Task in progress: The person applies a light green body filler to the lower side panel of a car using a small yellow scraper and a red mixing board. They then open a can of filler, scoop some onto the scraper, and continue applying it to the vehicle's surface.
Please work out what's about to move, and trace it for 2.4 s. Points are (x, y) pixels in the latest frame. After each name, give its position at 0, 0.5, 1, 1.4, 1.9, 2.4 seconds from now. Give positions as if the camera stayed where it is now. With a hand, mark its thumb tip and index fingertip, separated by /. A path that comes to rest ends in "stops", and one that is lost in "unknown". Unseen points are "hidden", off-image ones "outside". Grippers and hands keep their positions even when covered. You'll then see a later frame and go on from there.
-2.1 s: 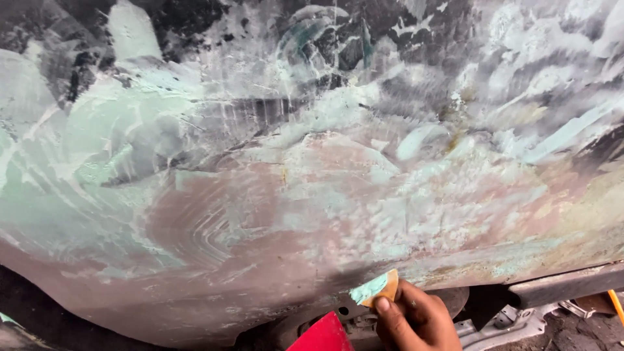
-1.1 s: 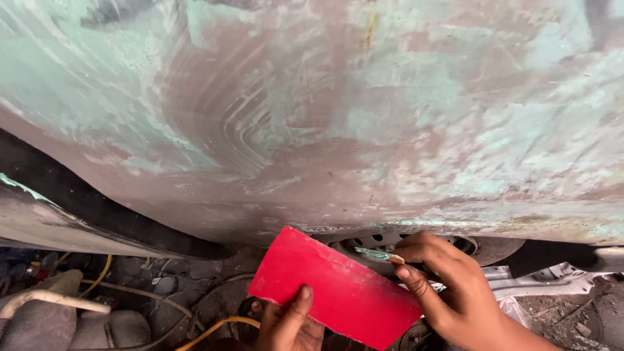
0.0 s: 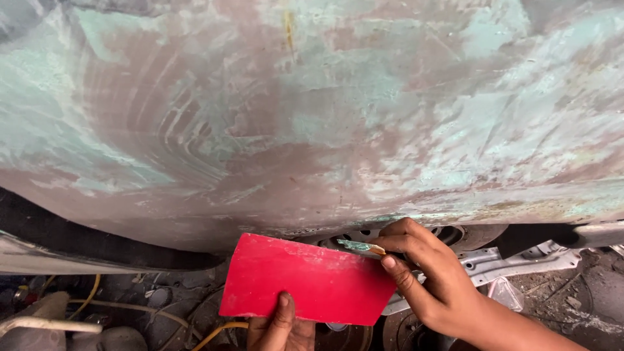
small yellow scraper: (373, 250) (364, 257) (359, 258) (356, 260) stops
red mixing board: (307, 281) (309, 280) (308, 281) (303, 284) (300, 291) (298, 295)
left hand: (285, 299)/(275, 268) (284, 297)/(275, 267) (283, 298)/(273, 269) (284, 305)/(274, 275) (283, 309)/(269, 278) (287, 312)/(269, 285)
right hand: (390, 261)/(372, 247) (382, 266)/(364, 251) (379, 265)/(361, 254) (378, 267)/(358, 255) stops

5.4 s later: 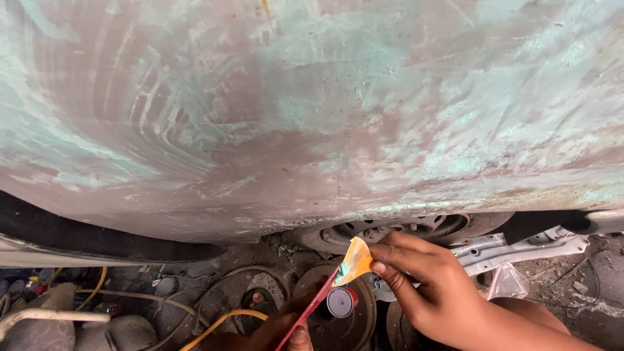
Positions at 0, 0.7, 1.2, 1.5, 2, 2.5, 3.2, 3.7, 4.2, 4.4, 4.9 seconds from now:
small yellow scraper: (359, 260) (367, 261) (354, 255) (353, 250) (382, 236) (358, 253) (374, 243) (357, 249) (359, 248) (363, 242) (386, 241)
red mixing board: (310, 308) (292, 286) (292, 290) (296, 286) (277, 297) (290, 287) (309, 273) (309, 275) (307, 278) (306, 279) (301, 284)
left hand: (299, 330)/(309, 312) (289, 303)/(262, 275) (283, 306)/(254, 275) (279, 309)/(250, 279) (270, 314)/(245, 285) unknown
right hand: (376, 267)/(359, 257) (395, 265)/(363, 244) (391, 260)/(358, 243) (392, 256)/(357, 238) (401, 248)/(394, 231) (377, 262)/(369, 251) (389, 257)/(382, 247) (386, 253)/(367, 241) (393, 252)/(372, 242) (398, 248)/(377, 235) (407, 244)/(392, 236)

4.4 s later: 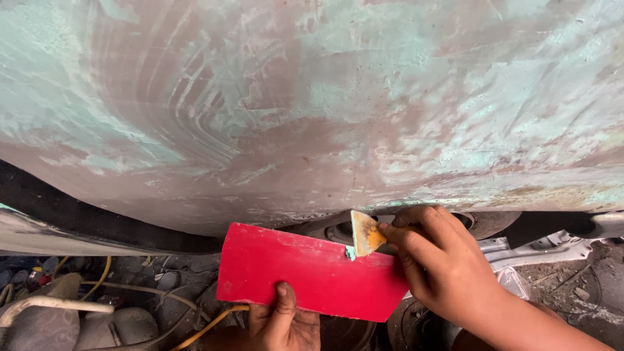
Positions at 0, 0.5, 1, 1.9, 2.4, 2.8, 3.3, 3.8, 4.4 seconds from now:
small yellow scraper: (370, 235) (392, 235) (388, 245) (382, 255) (370, 259) (378, 262) (393, 237) (397, 244) (385, 249)
red mixing board: (310, 272) (306, 276) (298, 278) (292, 279) (298, 273) (304, 275) (297, 276) stops
left hand: (284, 288)/(263, 257) (276, 292)/(254, 258) (279, 297)/(247, 268) (276, 298)/(246, 265) (274, 293)/(243, 265) (281, 293)/(253, 263) (277, 296)/(249, 264) (281, 300)/(248, 267) (282, 298)/(253, 267)
right hand: (404, 242)/(383, 229) (413, 239)/(398, 231) (413, 244)/(401, 254) (402, 264)/(397, 249) (402, 258)/(388, 252) (395, 261)/(394, 252) (410, 244)/(405, 244) (419, 255)/(396, 236) (410, 253)/(399, 254)

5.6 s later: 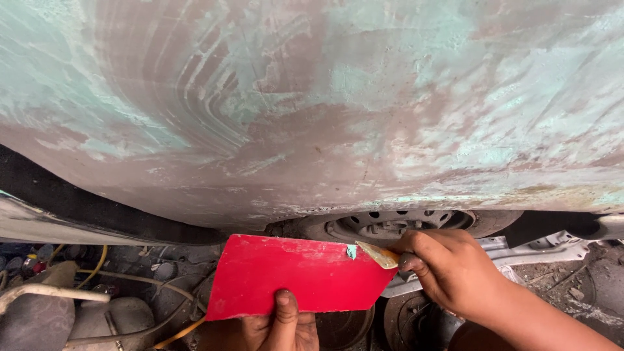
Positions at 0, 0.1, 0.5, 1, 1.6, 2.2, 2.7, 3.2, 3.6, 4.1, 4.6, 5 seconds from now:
small yellow scraper: (382, 256) (381, 256) (377, 252) (375, 249) (375, 244) (387, 246) (372, 249) (370, 259) (392, 236) (363, 243) (394, 226) (371, 249)
red mixing board: (298, 276) (298, 276) (300, 280) (302, 283) (303, 285) (289, 284) (296, 297) (319, 302) (302, 267) (297, 272) (285, 288) (299, 300)
left hand: (285, 294)/(254, 267) (286, 295)/(256, 265) (288, 298)/(259, 268) (288, 301)/(261, 271) (292, 303)/(265, 271) (276, 302)/(248, 268) (294, 302)/(278, 272) (321, 304)/(323, 283) (288, 286)/(267, 260) (281, 291)/(254, 256) (280, 304)/(259, 274) (297, 310)/(308, 304)
right hand: (406, 261)/(402, 251) (405, 261)/(402, 251) (400, 259)/(410, 256) (394, 257)/(409, 253) (398, 253)/(404, 246) (405, 256)/(405, 244) (388, 259)/(391, 249) (384, 264)/(389, 263) (409, 248)/(407, 238) (397, 252)/(379, 244) (413, 241)/(411, 234) (382, 253)/(384, 260)

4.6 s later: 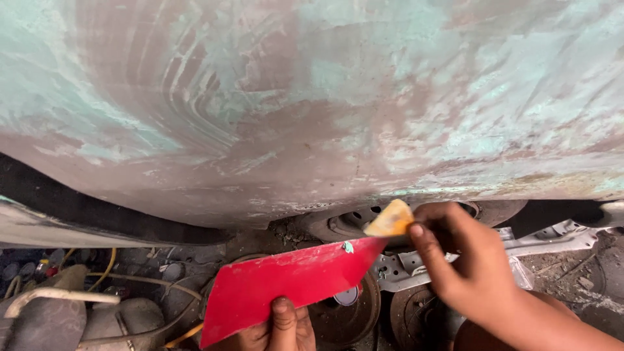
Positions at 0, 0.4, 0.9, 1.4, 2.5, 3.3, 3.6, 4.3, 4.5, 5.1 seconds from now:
small yellow scraper: (394, 221) (372, 245) (387, 232) (393, 224) (389, 226) (385, 229) (384, 227) (377, 238) (378, 240) (380, 292)
red mixing board: (288, 285) (301, 296) (325, 261) (310, 259) (310, 260) (311, 261) (318, 261) (312, 266) (314, 259) (346, 307)
left hand: (282, 301)/(261, 271) (299, 307)/(311, 300) (309, 278)/(289, 252) (293, 277)/(275, 249) (294, 277)/(276, 250) (296, 279)/(278, 250) (302, 279)/(286, 251) (305, 284)/(290, 257) (304, 277)/(286, 247) (316, 277)/(311, 252)
right hand: (413, 236)/(412, 229) (383, 249)/(385, 255) (400, 239)/(399, 243) (407, 231)/(406, 232) (403, 232)/(404, 236) (399, 235)/(399, 239) (400, 234)/(401, 238) (390, 245)/(392, 242) (391, 244)/(393, 237) (388, 297)/(393, 285)

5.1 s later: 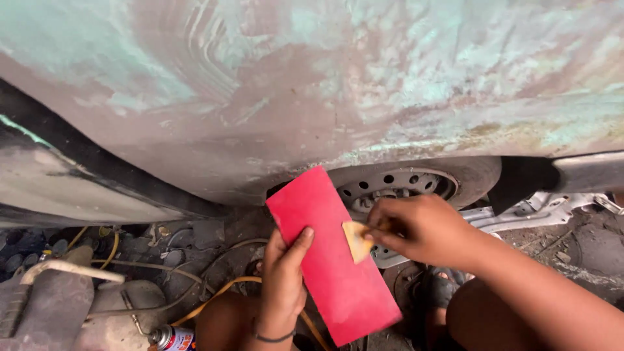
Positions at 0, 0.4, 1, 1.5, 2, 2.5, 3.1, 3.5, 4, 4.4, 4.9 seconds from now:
small yellow scraper: (362, 237) (349, 251) (342, 255) (316, 260) (296, 260) (313, 269) (339, 264) (339, 260) (347, 247) hidden hidden
red mixing board: (333, 256) (321, 268) (304, 281) (282, 280) (273, 277) (297, 288) (324, 281) (327, 278) (323, 247) hidden hidden
small red filler can with white lid: hidden hidden (336, 268) (336, 268) (336, 268) (352, 243) (391, 269) (395, 258) (375, 221) (339, 209) (328, 211)
left hand: (307, 230)/(302, 212) (298, 230)/(294, 221) (280, 244)/(276, 234) (273, 253)/(266, 246) (264, 263)/(257, 261) (286, 280)/(276, 279) (311, 275)/(308, 271) (310, 281)/(310, 278) (374, 279)/(352, 216) (360, 249)/(330, 204) (341, 253)/(323, 207)
right hand: (368, 239)/(373, 230) (362, 254)/(369, 245) (365, 217)/(365, 209) (383, 257)/(384, 243) (340, 284)/(340, 246) (357, 265)/(367, 234) (409, 306)/(383, 241) (418, 296)/(393, 238) (386, 261)/(374, 203) (356, 262)/(342, 194) (349, 259)/(334, 200)

